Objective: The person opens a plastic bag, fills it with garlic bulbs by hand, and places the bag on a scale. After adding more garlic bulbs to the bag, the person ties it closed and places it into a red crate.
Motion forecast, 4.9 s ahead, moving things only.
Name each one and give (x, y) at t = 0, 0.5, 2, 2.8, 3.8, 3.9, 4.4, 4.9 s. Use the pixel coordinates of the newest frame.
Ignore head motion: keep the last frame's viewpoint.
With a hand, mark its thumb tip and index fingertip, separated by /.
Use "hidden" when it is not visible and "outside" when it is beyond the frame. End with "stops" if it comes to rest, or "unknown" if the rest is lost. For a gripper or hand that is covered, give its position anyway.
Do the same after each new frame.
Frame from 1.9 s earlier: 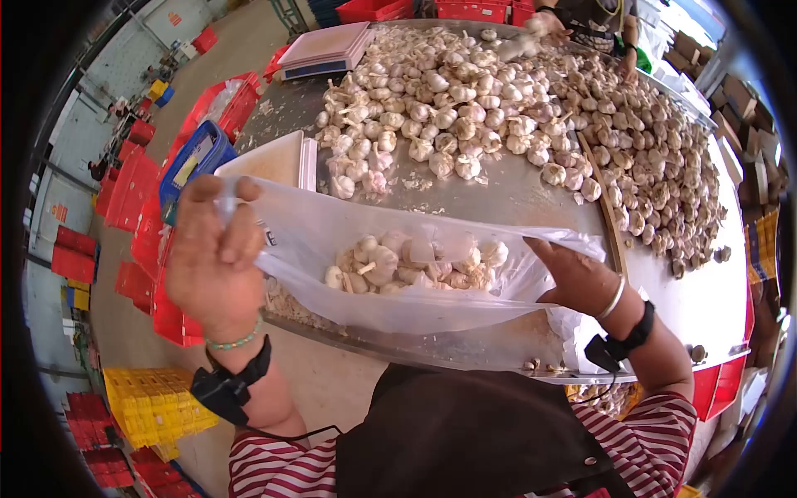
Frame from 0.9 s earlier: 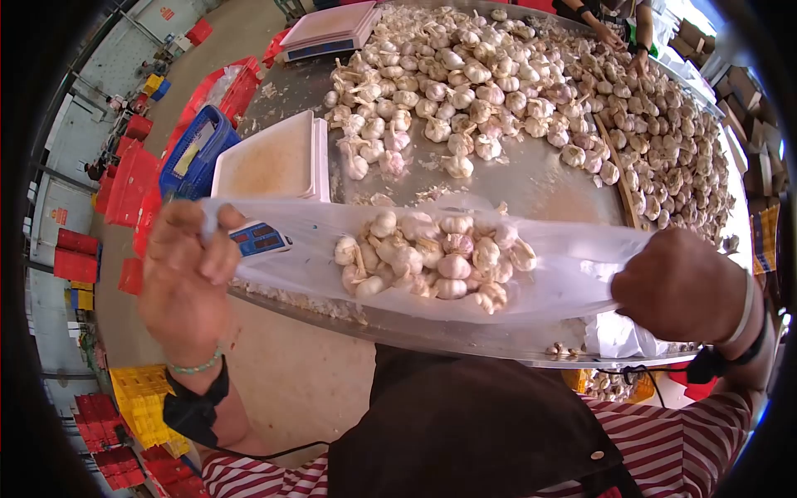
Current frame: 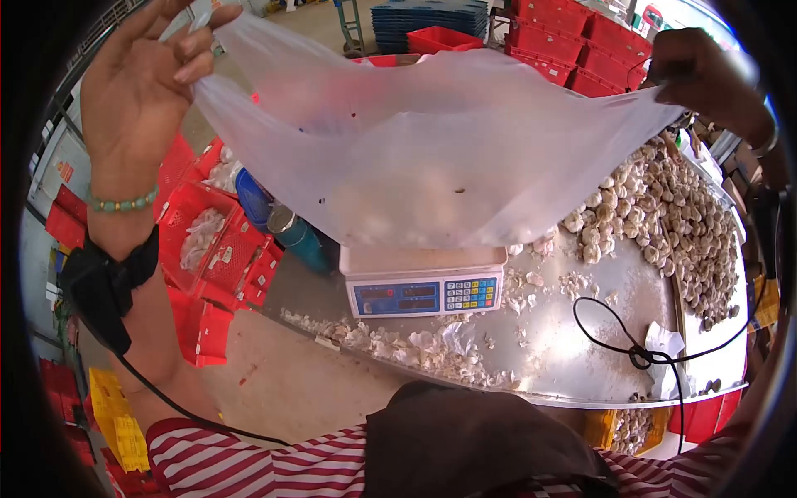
translucent plastic bag of garlic: (430, 162) (417, 197) (430, 203) stops
handful of white garlic bulbs: hidden hidden (554, 218) (435, 189) hidden hidden hidden hidden
left hand: (152, 15)/outside (273, 119)/(273, 101) (347, 254)/(295, 182) (413, 265)/(417, 261) (395, 239)/(383, 194) (360, 227)/(342, 193) (432, 290)/(432, 289) (502, 313)/(516, 318)
right hand: (658, 87)/(668, 76) (568, 154)/(557, 116) (545, 210)/(553, 215) (413, 148)/(412, 162) (631, 271)/(624, 267) (641, 270)/(636, 269) (565, 267)/(569, 250) (534, 266)/(536, 255)

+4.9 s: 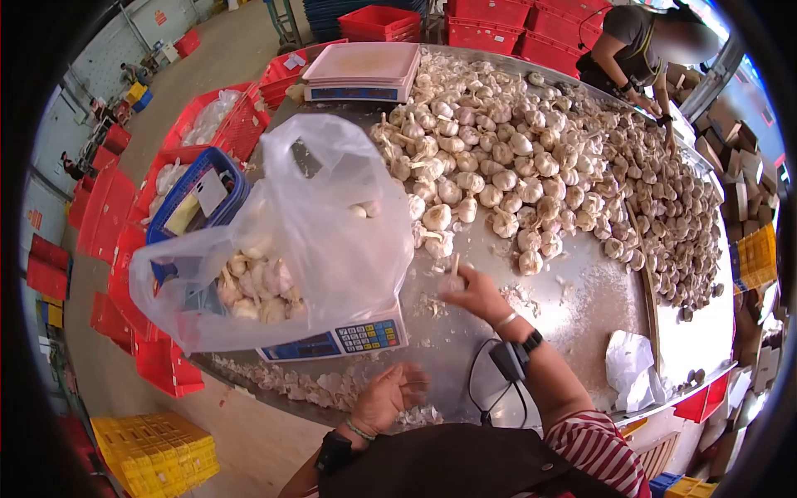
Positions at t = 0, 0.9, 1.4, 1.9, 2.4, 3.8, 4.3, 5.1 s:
pinkish garlic bulb with stem: (451, 284) (394, 398) (388, 430) (241, 440) hidden hidden hidden hidden
cream garlic bulb: hidden (473, 260) (465, 350) (266, 384) (307, 256) hidden hidden hidden
white garlic bulb: (438, 245) (438, 245) hidden hidden hidden (437, 253) (433, 341) (308, 335)
left hand: (395, 366)/(417, 367) (386, 370)/(407, 382) (406, 435)/(419, 413) (283, 454)/(273, 421) (245, 281)/(227, 253) (322, 395)/(326, 394) (407, 338)/(433, 339) (285, 344)/(302, 308)
right hand: (441, 300)/(449, 280) (470, 268)/(468, 242) (478, 346)/(455, 328) (261, 418)/(258, 332) (306, 276)/(309, 234) (438, 274)/(447, 242) (444, 335)/(429, 311) (446, 230)/(438, 216)

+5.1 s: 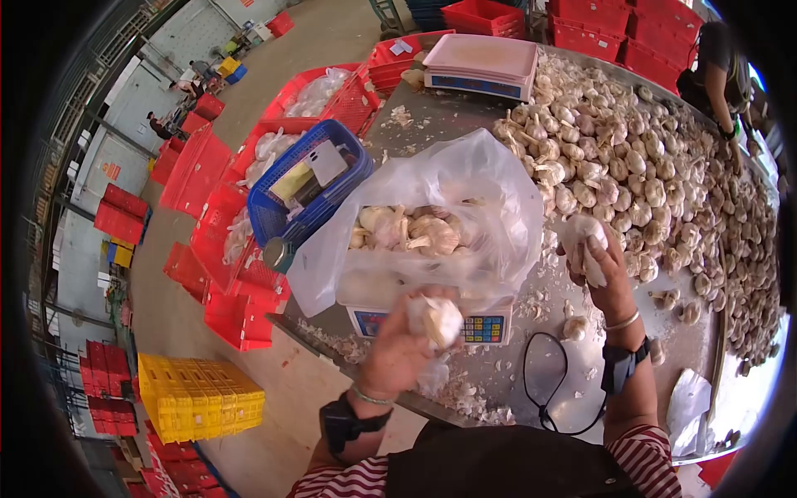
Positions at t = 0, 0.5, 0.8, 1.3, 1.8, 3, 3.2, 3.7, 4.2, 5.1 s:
translucent plastic bag of garlic: (423, 230) (423, 230) (405, 244) (357, 291) (402, 257) outside (628, 493) (656, 418) (673, 420) (618, 389)
white garlic bulb: (433, 320) (361, 246) hidden hidden hidden hidden hidden hidden hidden hidden
pale garlic bulb: (583, 243) (417, 215) hidden hidden hidden hidden hidden hidden hidden hidden
left hand: (417, 327)/(436, 292) (369, 249)/(353, 228) (371, 266)/(359, 238) (244, 336)/(242, 329) (342, 296)/(323, 272) unknown
right hand: (585, 239)/(573, 224) (420, 228)/(421, 194) (442, 259)/(429, 197) (682, 330)/(695, 305) (588, 279)/(596, 235) unknown

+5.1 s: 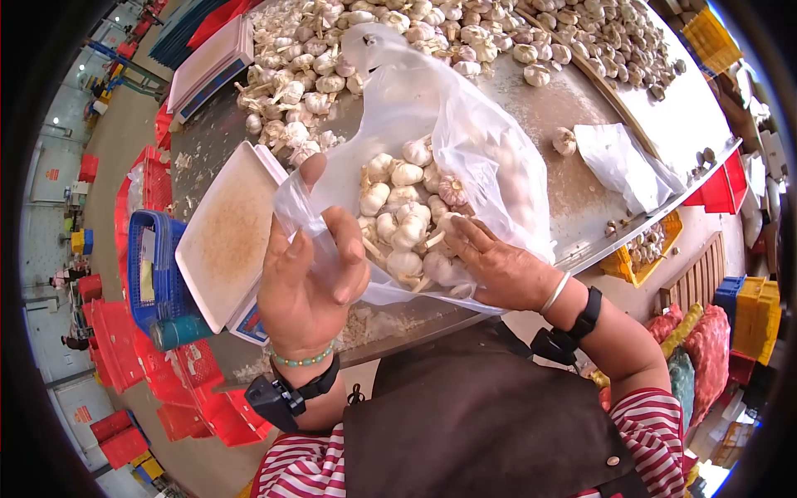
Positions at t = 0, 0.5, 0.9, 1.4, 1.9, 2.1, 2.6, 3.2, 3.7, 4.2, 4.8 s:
translucent plastic bag of garlic: (430, 193) (440, 216) (460, 197) (594, 167) (574, 167) (637, 140) (544, 183) (624, 171) (582, 203) (580, 192) (537, 198)
left hand: (288, 223)/(320, 157) (292, 291)/(305, 204) (327, 283)/(324, 191) (732, 127)/(641, 19) (594, 136)/(563, 80) (524, 153)/(493, 88) (418, 228)/(430, 188) (275, 219)/(278, 185) (543, 204)/(513, 182) (556, 244)/(560, 238) (498, 221)/(525, 208)
right hand: (478, 281)/(450, 243) (553, 184)/(588, 141) (574, 170)/(605, 134) (607, 180)/(608, 166) (632, 210)/(630, 205) (657, 201)/(677, 173) (622, 235)/(625, 204) unknown

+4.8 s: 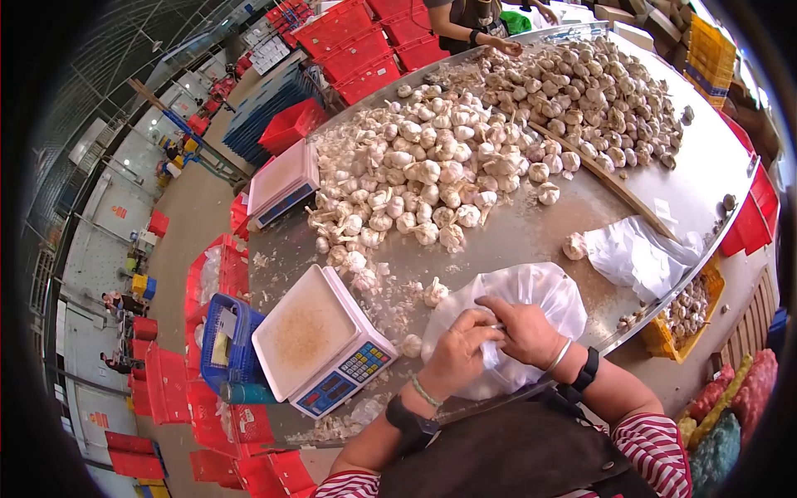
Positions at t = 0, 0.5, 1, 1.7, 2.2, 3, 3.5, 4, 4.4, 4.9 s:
translucent plastic bag of garlic: (511, 324) (507, 331) (494, 338) (503, 337) (490, 343) (488, 350) (482, 353) outside outside outside
left hand: (482, 342)/(499, 333) (482, 345)/(490, 332) (444, 352)/(442, 344) (501, 347)/(502, 346) (496, 342)/(490, 336) (479, 363)/(467, 357) (422, 421)/(417, 414) (346, 482)/(366, 472) outside outside/(230, 496)
right hand: (493, 334)/(482, 303) (498, 319)/(481, 299) (525, 288)/(513, 278) (496, 324)/(481, 311) (490, 331)/(479, 326) (506, 304)/(497, 287) (508, 328)/(498, 319) outside outside outside/(227, 497)

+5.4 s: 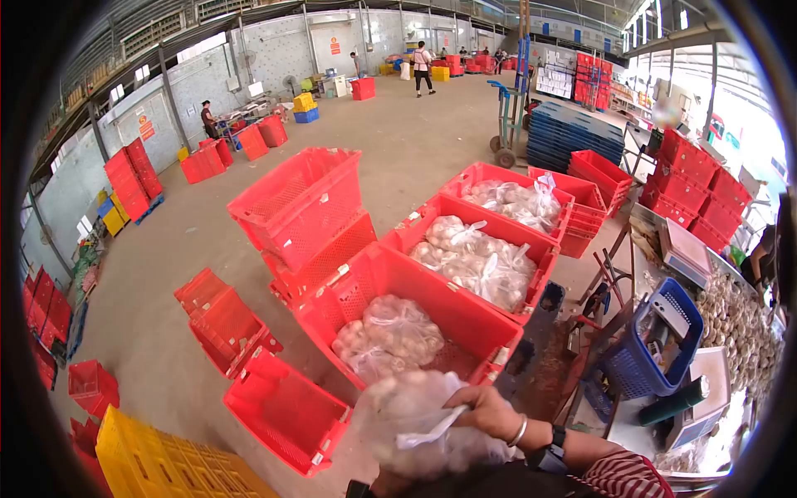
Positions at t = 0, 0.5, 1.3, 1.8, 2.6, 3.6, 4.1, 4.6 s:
translucent plastic bag of garlic: (417, 423) (374, 301) (393, 349) (444, 375) hidden hidden hidden hidden
round white garlic bulb: (715, 429) (715, 429) (715, 429) (715, 429) (715, 429) (722, 422) (732, 397) (734, 402)
white garlic bulb with loose skin: (724, 410) (724, 410) (724, 410) (724, 410) (724, 410) (715, 411) (739, 420) (738, 398)
left hand: (416, 401)/(435, 386) (314, 382)/(325, 390) (334, 418)/(338, 422) (424, 470)/(416, 474) unknown
right hand: (449, 421)/(443, 409) (402, 319)/(401, 310) (401, 391)/(410, 388) (455, 438)/(449, 428) unknown

